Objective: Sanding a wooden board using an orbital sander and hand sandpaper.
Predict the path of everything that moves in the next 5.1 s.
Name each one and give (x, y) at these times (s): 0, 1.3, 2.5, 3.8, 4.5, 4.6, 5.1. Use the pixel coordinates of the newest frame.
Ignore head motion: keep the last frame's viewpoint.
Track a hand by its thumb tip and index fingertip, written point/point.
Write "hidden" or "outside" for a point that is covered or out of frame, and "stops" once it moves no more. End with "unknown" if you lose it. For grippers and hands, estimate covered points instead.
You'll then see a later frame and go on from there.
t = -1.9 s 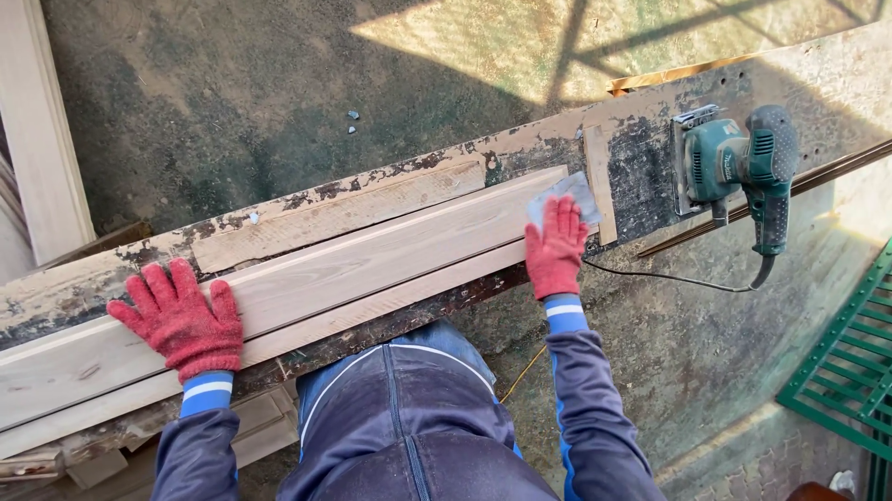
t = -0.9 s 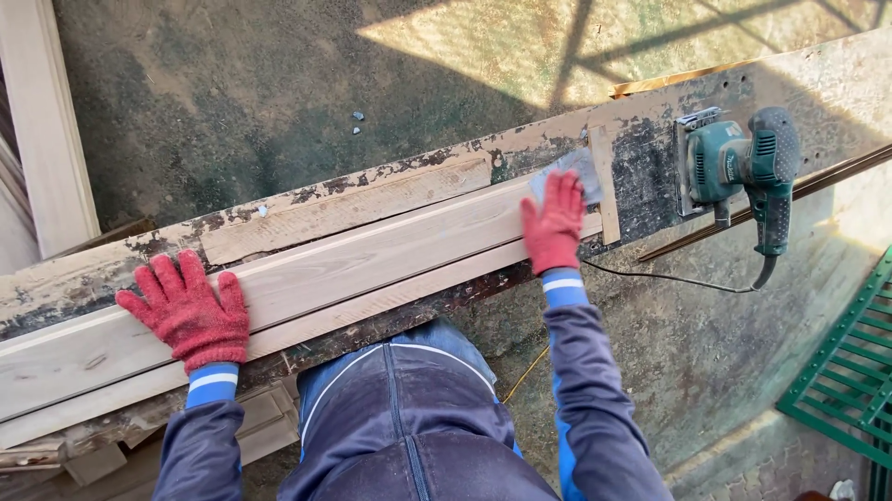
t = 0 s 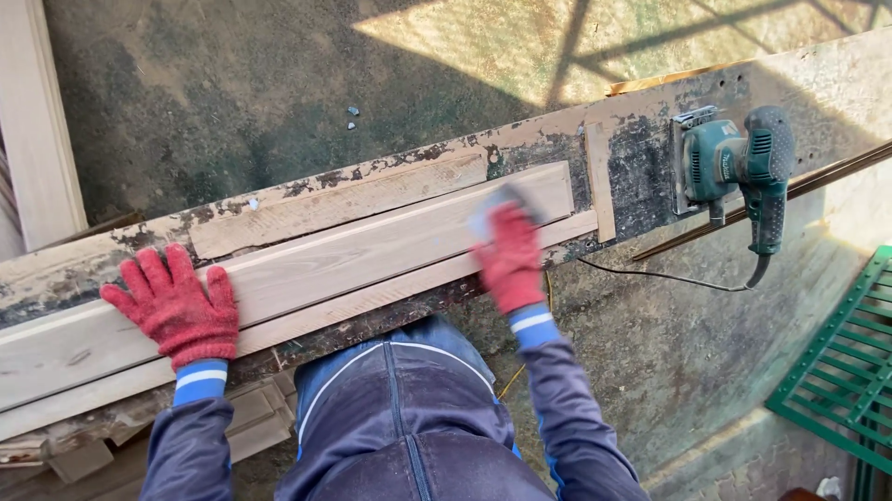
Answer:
folded gray sandpaper: (505, 213) (442, 217) (467, 239) (346, 225) (274, 281) (371, 247) (354, 247)
left hand: (222, 271)/(172, 243) (240, 260)/(193, 236) (28, 296)/outside (39, 288)/outside (33, 288)/outside (33, 286)/outside (34, 286)/outside
right hand: (473, 249)/(498, 206) (412, 267)/(422, 226) (434, 250)/(446, 230) (314, 256)/(325, 227) (266, 315)/(272, 283) (339, 279)/(360, 254) (332, 272)/(339, 251)

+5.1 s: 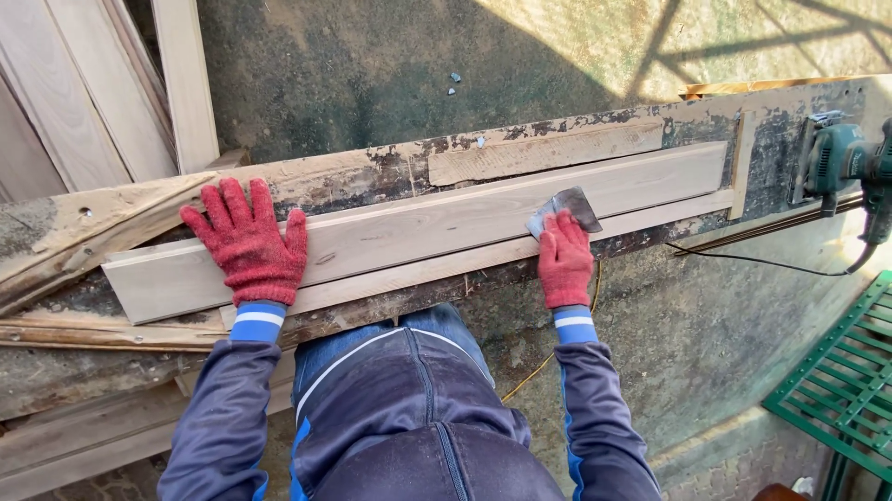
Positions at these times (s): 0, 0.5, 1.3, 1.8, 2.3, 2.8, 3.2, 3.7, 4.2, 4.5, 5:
folded gray sandpaper: (564, 217) (547, 222) (539, 218) (538, 217) (579, 201) (497, 242) (451, 225) (466, 210) (526, 201) (535, 233) (549, 221)
right hand: (532, 236)/(540, 219) (506, 247)/(522, 223) (507, 244)/(518, 218) (558, 219)/(583, 197) (578, 219)/(588, 194) (462, 267)/(509, 226) (414, 263)/(437, 218) (421, 247)/(453, 199) (476, 220)/(511, 187) (486, 263)/(504, 223) (504, 248)/(526, 210)

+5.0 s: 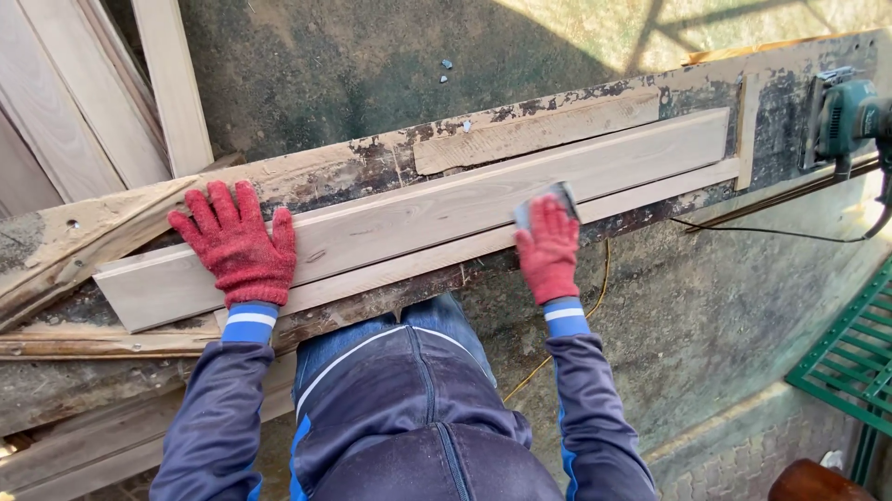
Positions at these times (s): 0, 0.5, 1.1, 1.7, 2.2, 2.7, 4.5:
folded gray sandpaper: (545, 210) (539, 213) (474, 218) (430, 222) (474, 203) (511, 189) (638, 166)
left hand: (287, 211)/(245, 183) (290, 212)/(248, 183) (290, 208)/(248, 181) (287, 208)/(241, 179) (286, 193)/(222, 185) (287, 193)/(225, 193) (310, 207)/(278, 194)
right hand: (501, 240)/(521, 200) (498, 237)/(513, 203) (427, 255)/(441, 212) (406, 258)/(406, 223) (412, 219)/(425, 186) (473, 216)/(473, 177) (578, 167)/(607, 129)

